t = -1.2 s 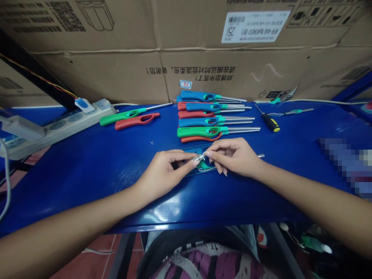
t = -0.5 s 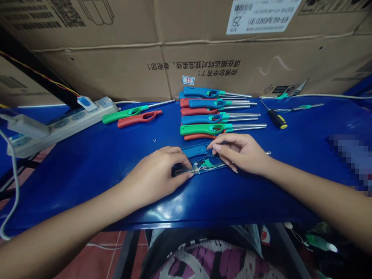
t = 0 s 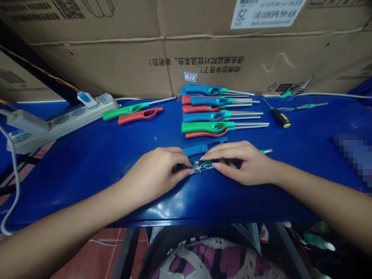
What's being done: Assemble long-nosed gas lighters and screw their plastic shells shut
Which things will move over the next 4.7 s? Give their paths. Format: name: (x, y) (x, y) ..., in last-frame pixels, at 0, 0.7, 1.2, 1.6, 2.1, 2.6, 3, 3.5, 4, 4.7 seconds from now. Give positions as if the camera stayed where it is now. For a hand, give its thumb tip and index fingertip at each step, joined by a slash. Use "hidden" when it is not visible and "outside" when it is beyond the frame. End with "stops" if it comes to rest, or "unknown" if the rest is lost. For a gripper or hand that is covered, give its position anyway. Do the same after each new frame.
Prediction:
left hand: (190, 170)/(193, 170) (189, 170)/(193, 172) (190, 172)/(193, 170) (190, 172)/(192, 171) (189, 170)/(192, 173) (190, 171)/(194, 172) (190, 171)/(194, 172) (189, 171)/(194, 172) (198, 176)/(210, 168) (195, 169)/(208, 165)
right hand: (215, 165)/(203, 161) (214, 185)/(200, 175) (216, 181)/(200, 175) (216, 181)/(199, 176) (215, 184)/(201, 174) (213, 164)/(210, 160) (216, 171)/(215, 167) (219, 170)/(218, 170) (220, 167)/(215, 170) (225, 158)/(218, 159)

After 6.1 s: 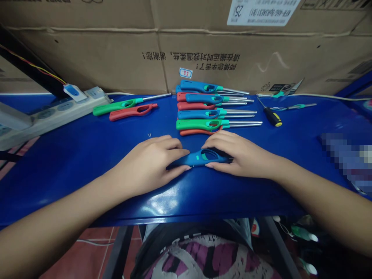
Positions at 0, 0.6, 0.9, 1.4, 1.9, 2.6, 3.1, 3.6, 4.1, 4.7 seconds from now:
blue long-nosed lighter body: (202, 162) (201, 163) (201, 163) (203, 158) (210, 153) (204, 157) (206, 146) (203, 148) (201, 148) (199, 150)
blue plastic shell half: (196, 158) (195, 159) (198, 159) (200, 156) (204, 151) (198, 158) (200, 146) (196, 147) (194, 148) (191, 149)
left hand: (188, 167)/(191, 156) (188, 169)/(190, 157) (187, 169)/(188, 157) (195, 163)/(193, 159) (191, 155)/(192, 150) (197, 168)/(194, 161) (191, 157)/(188, 147) (188, 156)/(189, 149) (191, 156)/(184, 158) (195, 157)/(184, 168)
right hand: (209, 166)/(203, 153) (209, 167)/(203, 153) (208, 166)/(202, 153) (212, 159)/(213, 157) (218, 161)/(225, 156) (216, 163)/(212, 156) (222, 146)/(219, 144) (220, 156)/(215, 140) (221, 152)/(212, 141) (221, 150)/(217, 147)

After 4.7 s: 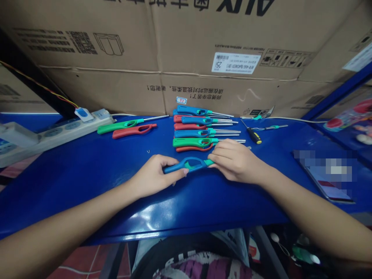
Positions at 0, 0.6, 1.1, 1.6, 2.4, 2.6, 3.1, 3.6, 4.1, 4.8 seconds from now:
blue long-nosed lighter body: (193, 164) (200, 174) (199, 173) (207, 179) (200, 182) (207, 179) (206, 178) (207, 175) (210, 176) (207, 176)
blue plastic shell half: (186, 164) (194, 173) (192, 173) (199, 179) (196, 182) (201, 180) (201, 178) (201, 175) stops
black and yellow screwdriver: (253, 135) (253, 135) (251, 131) (256, 103) (175, 142) (204, 128) (212, 137) (213, 141) (220, 136) (209, 146)
left hand: (190, 171)/(180, 181) (190, 182)/(195, 165) (181, 181)/(181, 171) (179, 189)/(185, 179) (183, 193)/(189, 183) (187, 190)/(193, 178) (190, 174)/(190, 162) (187, 172)/(190, 171) (187, 176)/(188, 176) (195, 187)/(197, 186)
right hand: (211, 164)/(208, 162) (212, 176)/(220, 173) (248, 135)/(255, 131) (233, 120)/(231, 126) (177, 139)/(178, 139) (208, 117)/(204, 124) (221, 116)/(216, 130) (212, 129)/(214, 135) (210, 131)/(216, 134) (198, 160)/(201, 128)

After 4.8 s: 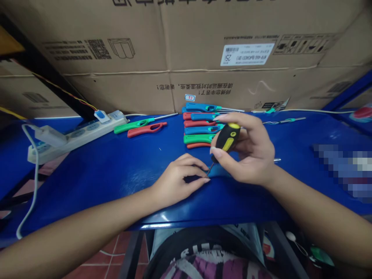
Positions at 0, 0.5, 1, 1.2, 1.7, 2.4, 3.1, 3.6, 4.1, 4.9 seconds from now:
blue long-nosed lighter body: (220, 171) (214, 172) (213, 173) (211, 175) (212, 173) (216, 173) stops
blue plastic shell half: (216, 170) (209, 173) (208, 174) (207, 175) (207, 175) (211, 174) stops
black and yellow screwdriver: (224, 140) (220, 143) (211, 143) (207, 146) (201, 151) (208, 147) (215, 147) (212, 144) (215, 148) (214, 148)
left hand: (208, 181)/(210, 180) (203, 182)/(209, 168) (204, 183)/(210, 170) (204, 183)/(209, 172) (204, 183)/(208, 175) (205, 182)/(208, 172) stops
right hand: (212, 155)/(216, 123) (209, 154)/(216, 124) (207, 160)/(201, 125) (200, 162)/(190, 133) (202, 149)/(187, 135) (212, 148)/(191, 133) (212, 150)/(201, 133) (216, 144)/(198, 128) (209, 155)/(201, 136) (215, 149)/(199, 135)

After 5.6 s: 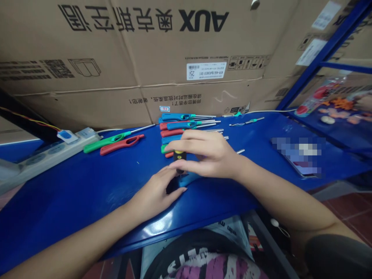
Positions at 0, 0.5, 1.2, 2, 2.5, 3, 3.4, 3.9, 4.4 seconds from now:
blue long-nosed lighter body: (191, 178) (192, 177) (202, 176) (144, 144) (113, 132) (110, 137) (109, 149) stops
blue plastic shell half: (187, 180) (188, 179) (195, 178) (134, 147) (107, 134) (103, 140) (103, 143) (102, 147) (101, 152)
black and yellow screwdriver: (180, 159) (181, 163) (185, 145) (239, 123) (236, 131) stops
red plastic shell half: (121, 144) (121, 144) (121, 144) (121, 144) (121, 144) (121, 144) (120, 144) (120, 147) (160, 170)
left hand: (185, 187)/(186, 175) (185, 187)/(186, 176) (181, 190)/(187, 175) (126, 156)/(130, 147) (106, 140)/(105, 134) (102, 144)/(97, 139) (124, 150)/(123, 146) (121, 153)/(121, 152) (155, 177)/(157, 172)
right hand: (175, 164)/(164, 151) (182, 159)/(164, 159) (193, 144)/(183, 134) (240, 127)/(238, 122) (238, 138)/(233, 133) (234, 137)/(232, 134) (233, 135)/(230, 131) (233, 134)/(230, 128) (211, 146)/(208, 143)

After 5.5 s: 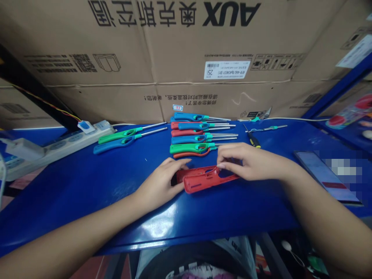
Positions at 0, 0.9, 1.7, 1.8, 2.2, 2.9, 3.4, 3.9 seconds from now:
red plastic shell half: (208, 181) (203, 193) (186, 183) stops
red plastic shell half: (192, 172) (188, 166) stops
metal nozzle with teal collar and wires: (273, 128) (271, 128) (271, 115) (261, 116) (221, 159) (223, 158) (221, 154) (217, 159)
left hand: (189, 181)/(193, 162) (193, 199)/(195, 191) (177, 187)/(178, 185) unknown
right hand: (219, 169)/(222, 172) (268, 133)/(265, 129) (265, 117)/(265, 115) (253, 120)/(254, 118) (212, 164)/(207, 160) (212, 162)/(208, 159) (212, 162)/(211, 157) (213, 163)/(222, 165)

